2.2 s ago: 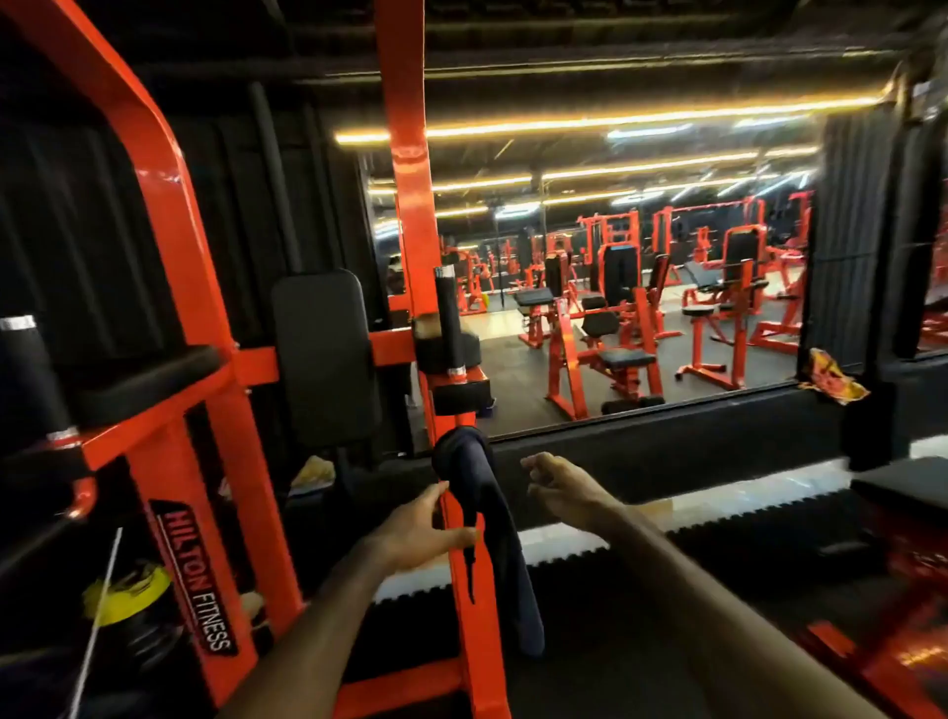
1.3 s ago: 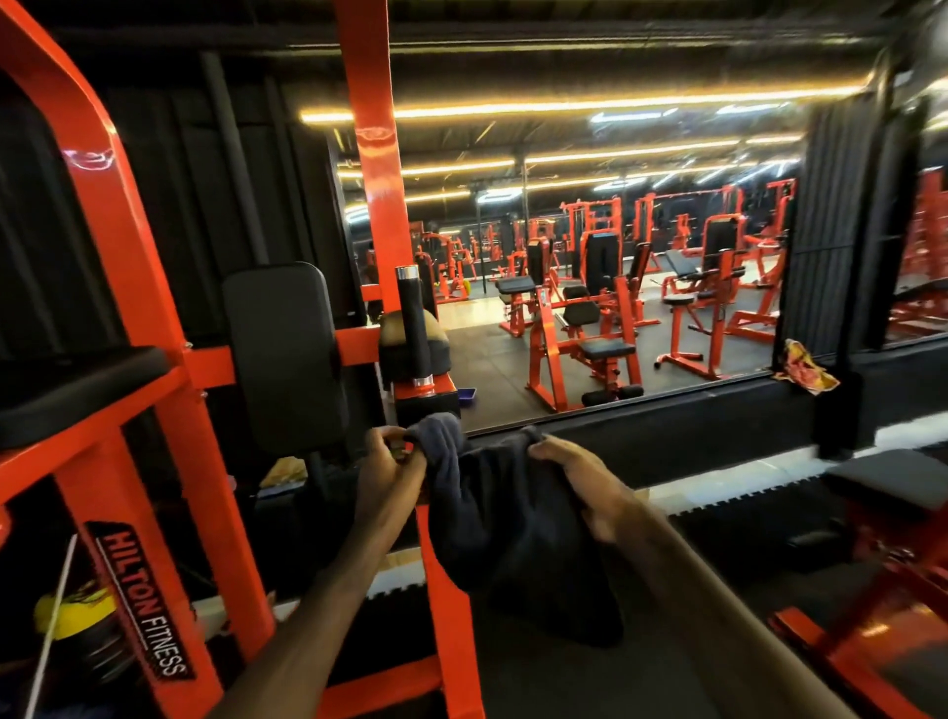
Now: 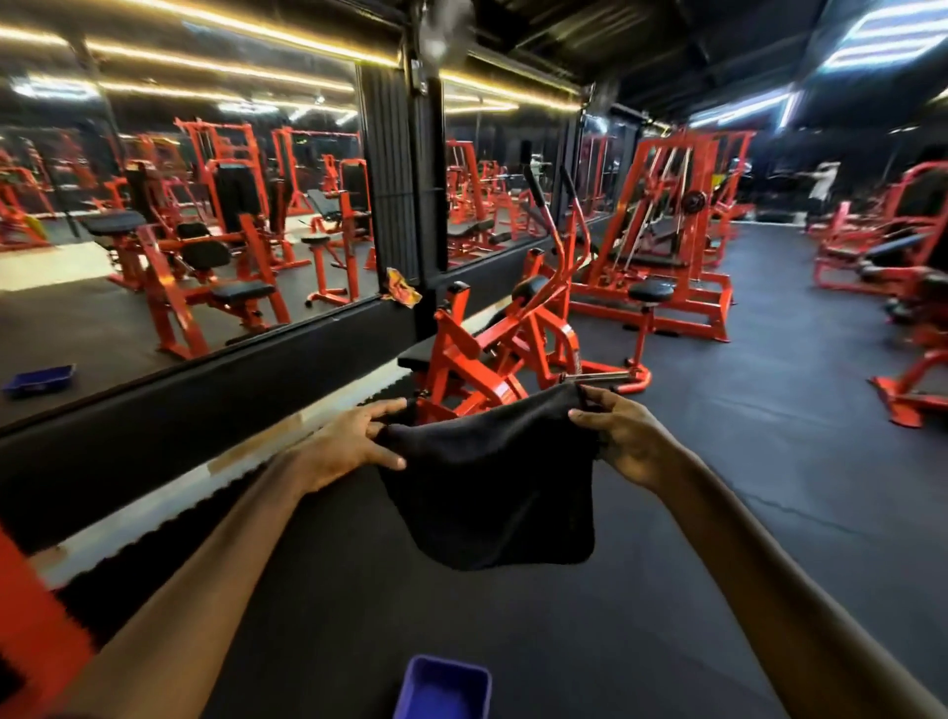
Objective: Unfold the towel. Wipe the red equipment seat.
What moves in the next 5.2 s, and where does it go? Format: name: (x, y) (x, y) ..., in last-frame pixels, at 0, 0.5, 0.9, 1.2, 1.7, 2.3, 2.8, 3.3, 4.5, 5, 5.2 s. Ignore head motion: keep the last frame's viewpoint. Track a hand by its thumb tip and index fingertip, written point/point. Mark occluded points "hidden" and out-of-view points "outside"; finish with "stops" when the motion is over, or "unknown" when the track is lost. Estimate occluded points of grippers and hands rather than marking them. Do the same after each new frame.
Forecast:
dark towel with purple trim: (496, 482) (570, 420) (582, 377) (571, 330) (526, 309) (452, 298) (391, 287) (396, 300) (423, 347) (418, 353) (421, 354)
left hand: (403, 474)/(412, 409) (510, 373)/(506, 352) (521, 344)/(518, 335) (522, 318)/(523, 305) (484, 294)/(481, 283) (409, 279)/(405, 282) (383, 265)/(386, 265) (393, 286)/(397, 285) (422, 339)/(425, 338) (437, 333)/(442, 332) (440, 334)/(445, 333)
right hand: (571, 418)/(566, 398) (644, 395)/(641, 373) (645, 340)/(645, 339) (621, 329)/(618, 313) (562, 296)/(555, 289) (463, 265)/(463, 265) (386, 275)/(383, 268) (405, 292)/(413, 293) (419, 343)/(433, 340) (410, 347)/(422, 342) (416, 349)/(431, 345)

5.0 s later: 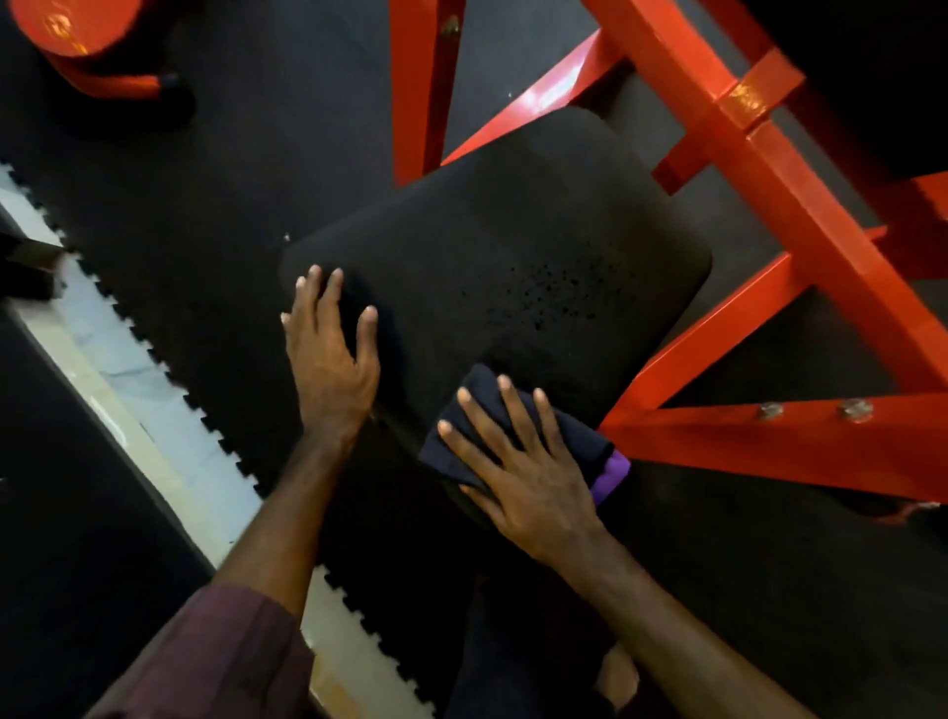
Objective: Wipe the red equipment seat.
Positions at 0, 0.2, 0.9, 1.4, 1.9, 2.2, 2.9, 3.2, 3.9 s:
dark towel with purple trim: (518, 445) (519, 427) (499, 474) (510, 484) (542, 442) (521, 404) (580, 377) (573, 393) (595, 328)
left hand: (368, 312)/(336, 278) (368, 299)/(336, 265) (368, 278)/(334, 243) (369, 279)/(334, 243) (367, 277)/(332, 240) (369, 276)/(332, 239) (373, 278)/(336, 242) (374, 274)/(336, 227) (368, 276)/(335, 228)
right hand: (473, 477)/(459, 414) (471, 444)/(479, 375) (472, 500)/(446, 448) (485, 515)/(455, 460) (522, 460)/(514, 396) (475, 424)/(473, 356) (543, 385)/(570, 324) (546, 428)/(556, 363) (536, 339)/(559, 278)

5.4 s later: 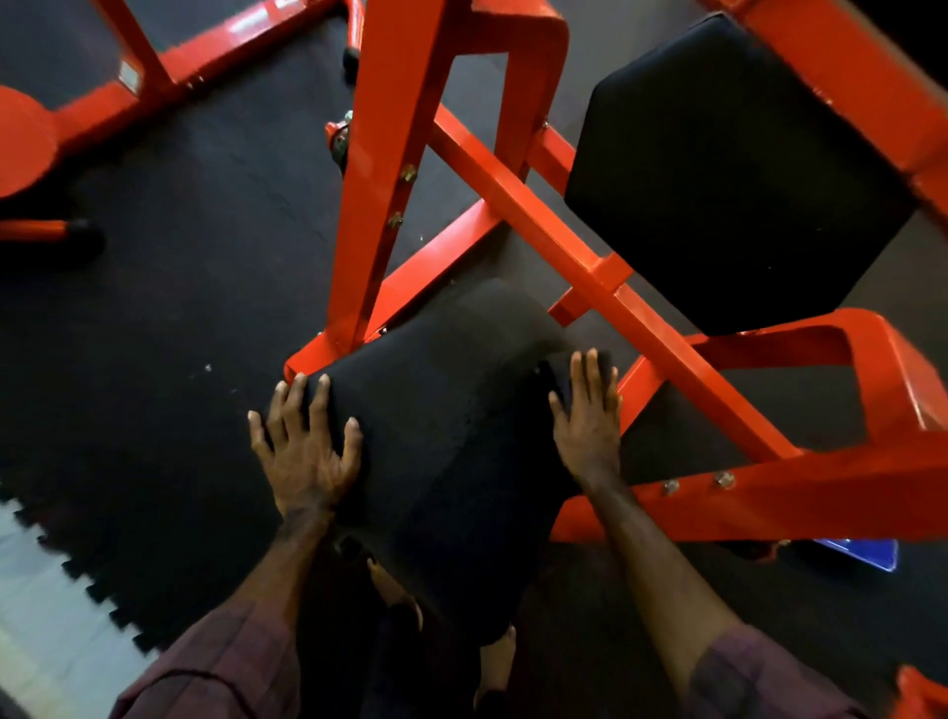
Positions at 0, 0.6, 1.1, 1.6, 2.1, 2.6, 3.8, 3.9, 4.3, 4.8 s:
dark towel with purple trim: (581, 393) (573, 377) (526, 360) (521, 364) (512, 331) (464, 330) (458, 382) (433, 374) (422, 395) (379, 472)
left hand: (349, 423)/(316, 383) (346, 422)/(314, 382) (348, 422)/(315, 383) (348, 419)/(315, 380) (347, 421)/(314, 381) (347, 421)/(315, 382) (347, 421)/(314, 381) (347, 420)/(313, 380) (292, 430)/(269, 394) (287, 463)/(256, 422)
right hand: (560, 394)/(586, 361) (535, 351)/(561, 321) (494, 361)/(507, 318) (481, 369)/(489, 323) (469, 313)/(486, 276) (416, 322)/(435, 285) (417, 369)/(438, 327) (383, 372)/(401, 329) (371, 400)/(387, 353) (340, 499)/(330, 442)

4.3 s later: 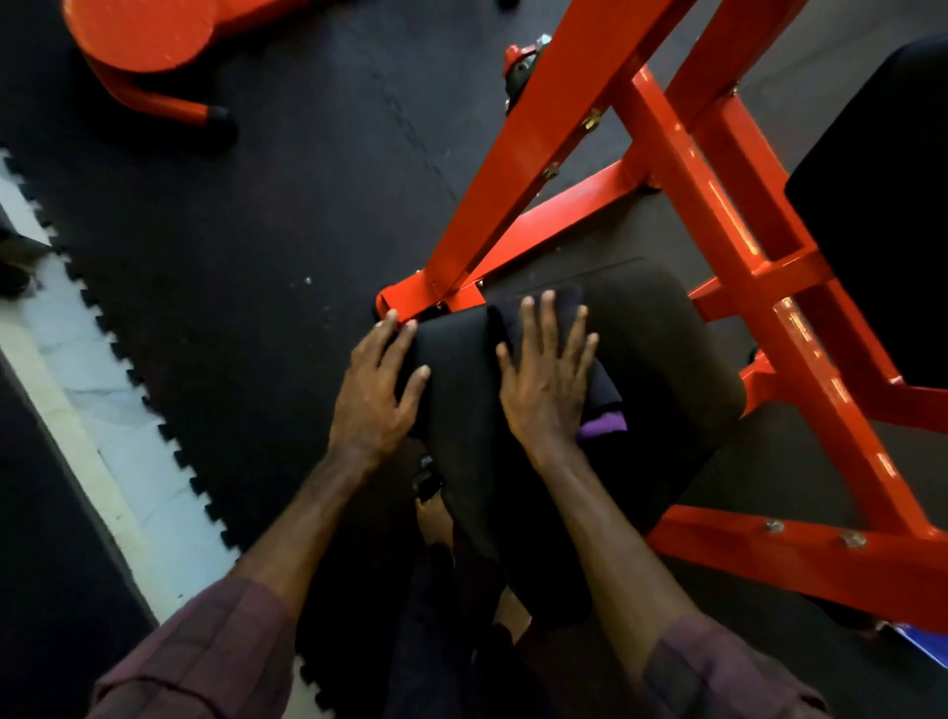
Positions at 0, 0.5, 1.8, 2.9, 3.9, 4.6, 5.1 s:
dark towel with purple trim: (552, 368) (495, 434) (427, 387) (542, 346) (577, 293) (655, 284) (682, 314)
left hand: (417, 370)/(401, 328) (406, 401)/(383, 353) (354, 397)/(367, 381) (400, 373)/(381, 345) (471, 305)/(473, 300) (573, 301)/(568, 276) (580, 305)/(583, 271)
right hand: (499, 360)/(526, 314) (450, 450)/(453, 392) (398, 420)/(378, 365) (498, 348)/(503, 300) (521, 281)/(550, 291) (622, 244)/(636, 262) (661, 268)/(675, 270)

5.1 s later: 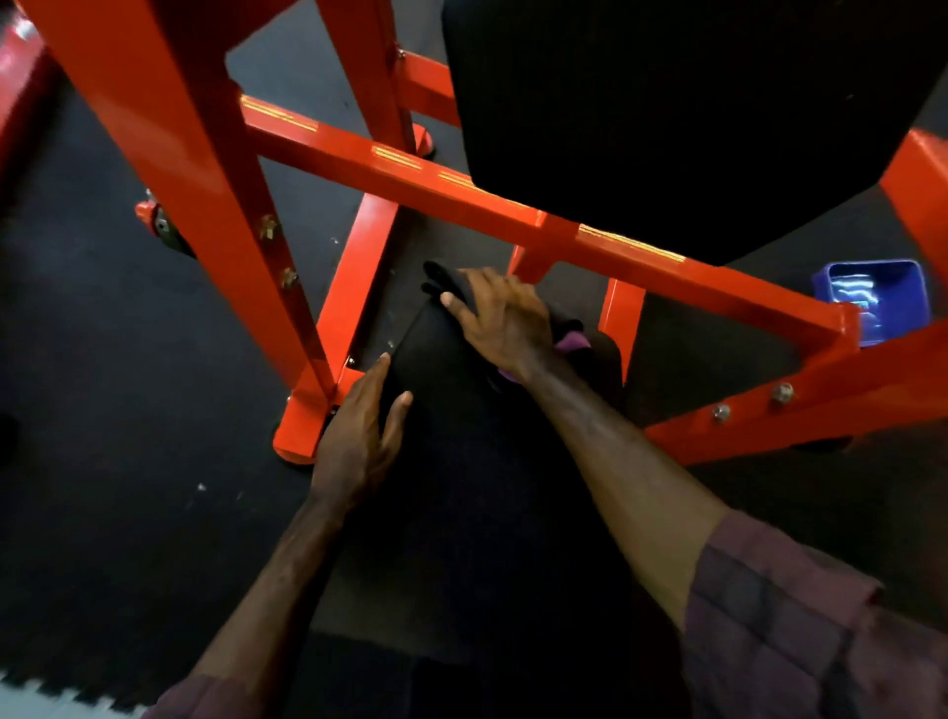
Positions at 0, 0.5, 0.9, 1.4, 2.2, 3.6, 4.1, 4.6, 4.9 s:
dark towel with purple trim: (504, 319) (548, 337) (604, 401) (617, 463) (626, 586) hidden hidden (274, 653) (445, 688)
left hand: (406, 398)/(386, 358) (395, 412)/(377, 369) (395, 427)/(367, 384) (391, 427)/(367, 383) (373, 482)/(355, 426) unknown
right hand: (450, 299)/(467, 281) (504, 311)/(515, 289) (591, 371)/(620, 338) (614, 429)/(638, 398) (624, 553)/(643, 514) unknown

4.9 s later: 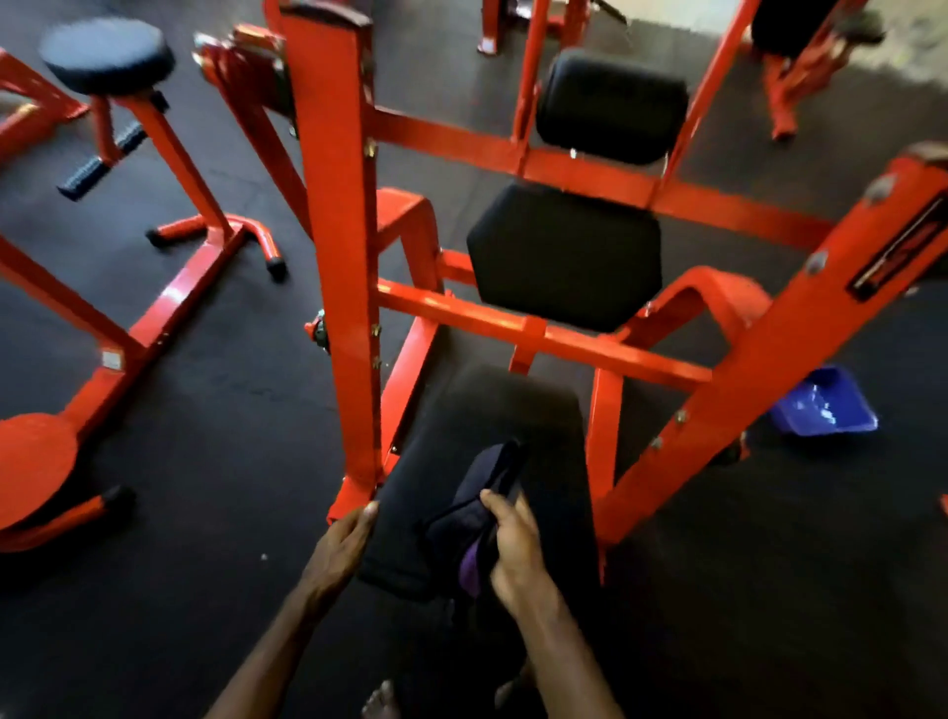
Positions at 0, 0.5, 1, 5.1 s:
dark towel with purple trim: (474, 519) (633, 292) (598, 218) hidden
left hand: (380, 503)/(389, 511) (483, 391)/(479, 380) (531, 330)/(511, 322) unknown
right hand: (482, 490)/(489, 470) (629, 266)/(640, 235) (596, 250)/(563, 209) unknown

